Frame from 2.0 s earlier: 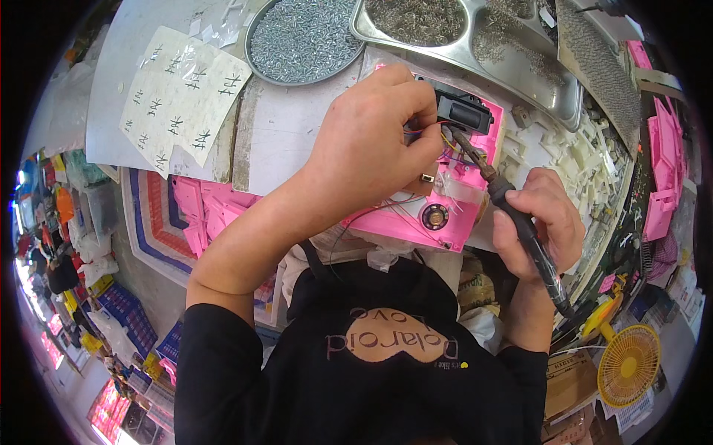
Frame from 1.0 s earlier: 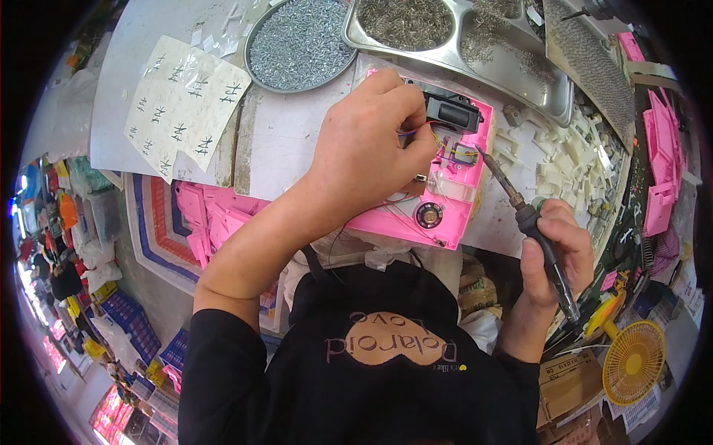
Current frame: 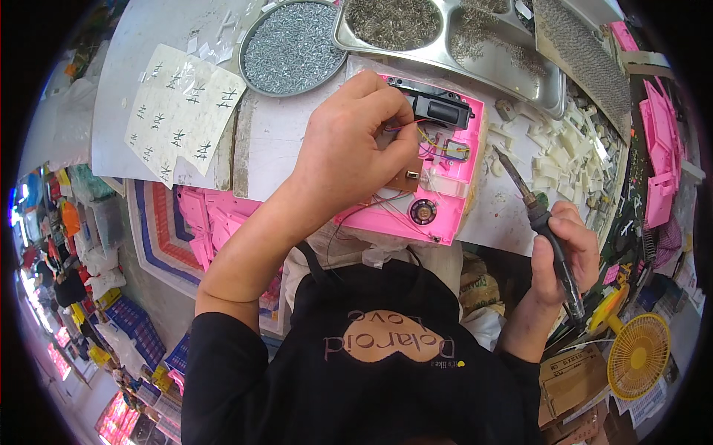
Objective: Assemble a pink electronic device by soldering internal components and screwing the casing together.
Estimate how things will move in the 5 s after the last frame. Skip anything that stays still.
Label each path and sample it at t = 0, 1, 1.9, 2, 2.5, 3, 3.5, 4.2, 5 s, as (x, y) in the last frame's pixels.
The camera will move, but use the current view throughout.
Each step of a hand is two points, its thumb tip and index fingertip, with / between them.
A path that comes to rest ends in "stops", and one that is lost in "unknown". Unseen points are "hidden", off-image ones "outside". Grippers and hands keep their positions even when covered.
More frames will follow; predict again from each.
black soldering iron: (544, 225) (541, 231) (502, 254) (502, 254) (527, 259) (528, 258) (523, 261) (518, 261) (508, 263)
left hand: (407, 129)/(402, 121) (427, 189)/(431, 182) unknown
right hand: (532, 238)/(556, 219) (530, 248)/(553, 225) (493, 265)/(505, 246) (493, 264)/(506, 246) (522, 276)/(537, 253) (524, 274)/(540, 249) (516, 278)/(532, 253) (511, 279)/(528, 256) (494, 276)/(508, 251)

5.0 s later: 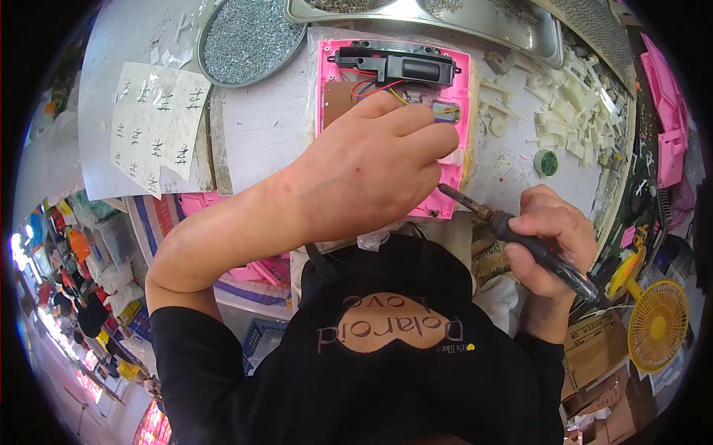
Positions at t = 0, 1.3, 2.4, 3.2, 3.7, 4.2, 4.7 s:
black soldering iron: (518, 236) (574, 247) (531, 241) (517, 237) stops
left hand: (407, 188)/(413, 177) (403, 192)/(429, 182) (406, 172)/(421, 168) stops
right hand: (503, 251)/(517, 222) (568, 255)/(584, 232) (515, 250)/(530, 223) (497, 244)/(514, 219) stops

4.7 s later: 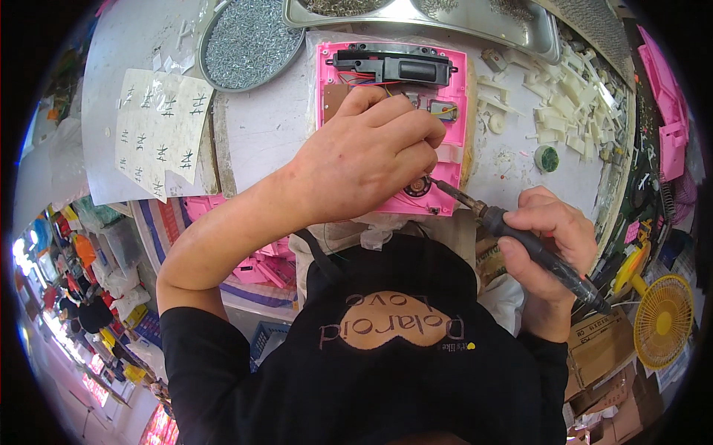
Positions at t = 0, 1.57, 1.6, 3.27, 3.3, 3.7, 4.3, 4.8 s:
black soldering iron: (515, 236) (592, 244) (608, 247) (677, 212) stops
left hand: (411, 172)/(420, 163) (408, 172)/(418, 163) (409, 173)/(420, 162) (405, 193)/(421, 176) (405, 193)/(421, 174) (367, 184)/(380, 165) (400, 171)/(416, 135) (410, 130)/(431, 111)
right hand: (497, 241)/(512, 217) (589, 261)/(600, 238) (607, 263)/(614, 241) (632, 229)/(640, 199) (629, 227)/(638, 197) (437, 202)/(446, 190) (448, 114)/(472, 113) (462, 117)/(475, 119)

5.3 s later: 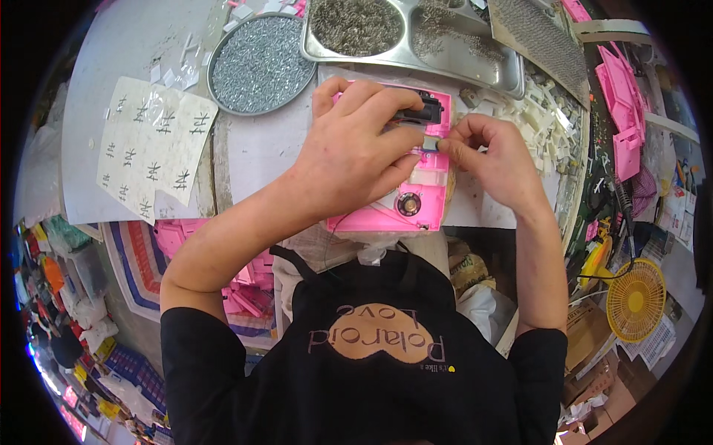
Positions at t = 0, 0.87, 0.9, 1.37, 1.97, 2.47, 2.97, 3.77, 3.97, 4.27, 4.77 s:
pink plastic back cover: hidden hidden hidden (613, 79) (670, 126) (440, 162) (438, 235) (404, 151) (396, 153) (389, 156) (386, 156)
left hand: (402, 156)/(414, 141) (390, 148)/(412, 135) (392, 147)/(412, 134) (415, 128)/(437, 101) (420, 118)/(439, 92) (312, 29)/(385, 122) (345, 41)/(381, 85) (386, 150)/(353, 78) (374, 153)/(338, 83) (355, 173)/(325, 117) (329, 156)/(322, 117)
right hand: (441, 147)/(449, 147) (435, 153)/(438, 147) (436, 154)/(438, 146) (610, 93)/(619, 93) (663, 158)/(670, 156) (534, 127)/(546, 102) (509, 136)/(495, 43) (438, 182)/(454, 140) (434, 181)/(443, 144) (431, 179)/(431, 149) (439, 187)/(424, 148)

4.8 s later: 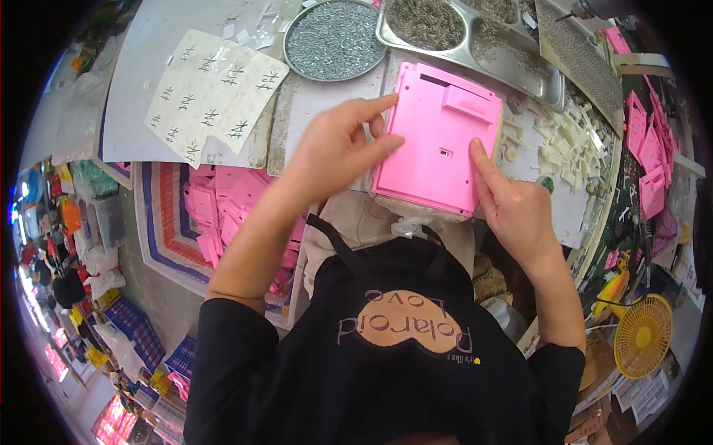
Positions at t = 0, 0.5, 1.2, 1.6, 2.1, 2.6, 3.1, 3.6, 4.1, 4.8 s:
gray electric screwdriver: (604, 8) (604, 8) (604, 8) (604, 8) (604, 8) (604, 8) (601, 12) (598, 16) (595, 19) (652, 251)
left hand: (385, 132)/(384, 97) (331, 46)/(318, 50) (404, 90)/(389, 86) (409, 89)/(390, 86) (329, 58)/(317, 55) (344, 61)/(335, 60) (458, 187)/(460, 177) (394, 110)/(391, 88) (329, 34)/(320, 32) (462, 198)/(469, 187)
right hand: (480, 181)/(470, 141) (392, 62)/(403, 57) (483, 79)/(489, 79) (490, 98)/(495, 99) (355, 35)/(358, 26) (404, 31)/(412, 22) (472, 154)/(478, 140) (565, 114)/(573, 101) unknown

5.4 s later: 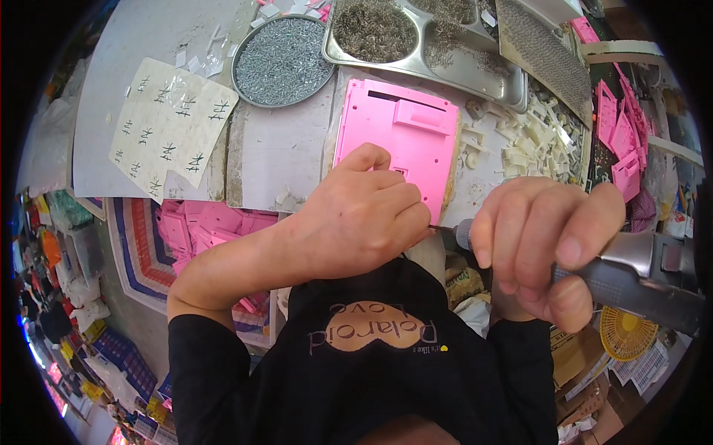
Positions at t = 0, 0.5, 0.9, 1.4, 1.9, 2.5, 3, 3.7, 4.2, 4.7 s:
gray electric screwdriver: (607, 270) (564, 285) (518, 313) (527, 265) (595, 167) (609, 129) (520, 168) (471, 16) (475, 55) (462, 129)
left hand: (417, 233)/(408, 224) (391, 179)/(374, 180) (397, 197)/(393, 189) (399, 200)/(391, 194) (398, 207)/(386, 201) (403, 202)/(401, 193) (384, 191)/(378, 184) (372, 197)/(351, 202) (370, 198)/(356, 198) (354, 176)/(349, 167)
right hand: (560, 303)/(582, 243) (496, 287)/(518, 256) (442, 290)/(465, 279) (454, 259)/(481, 235) (524, 167)/(538, 152) (591, 127)/(579, 80) (515, 235)/(493, 165) (353, 23)/(366, 26) (345, 66)/(366, 62) (429, 191)/(379, 117)

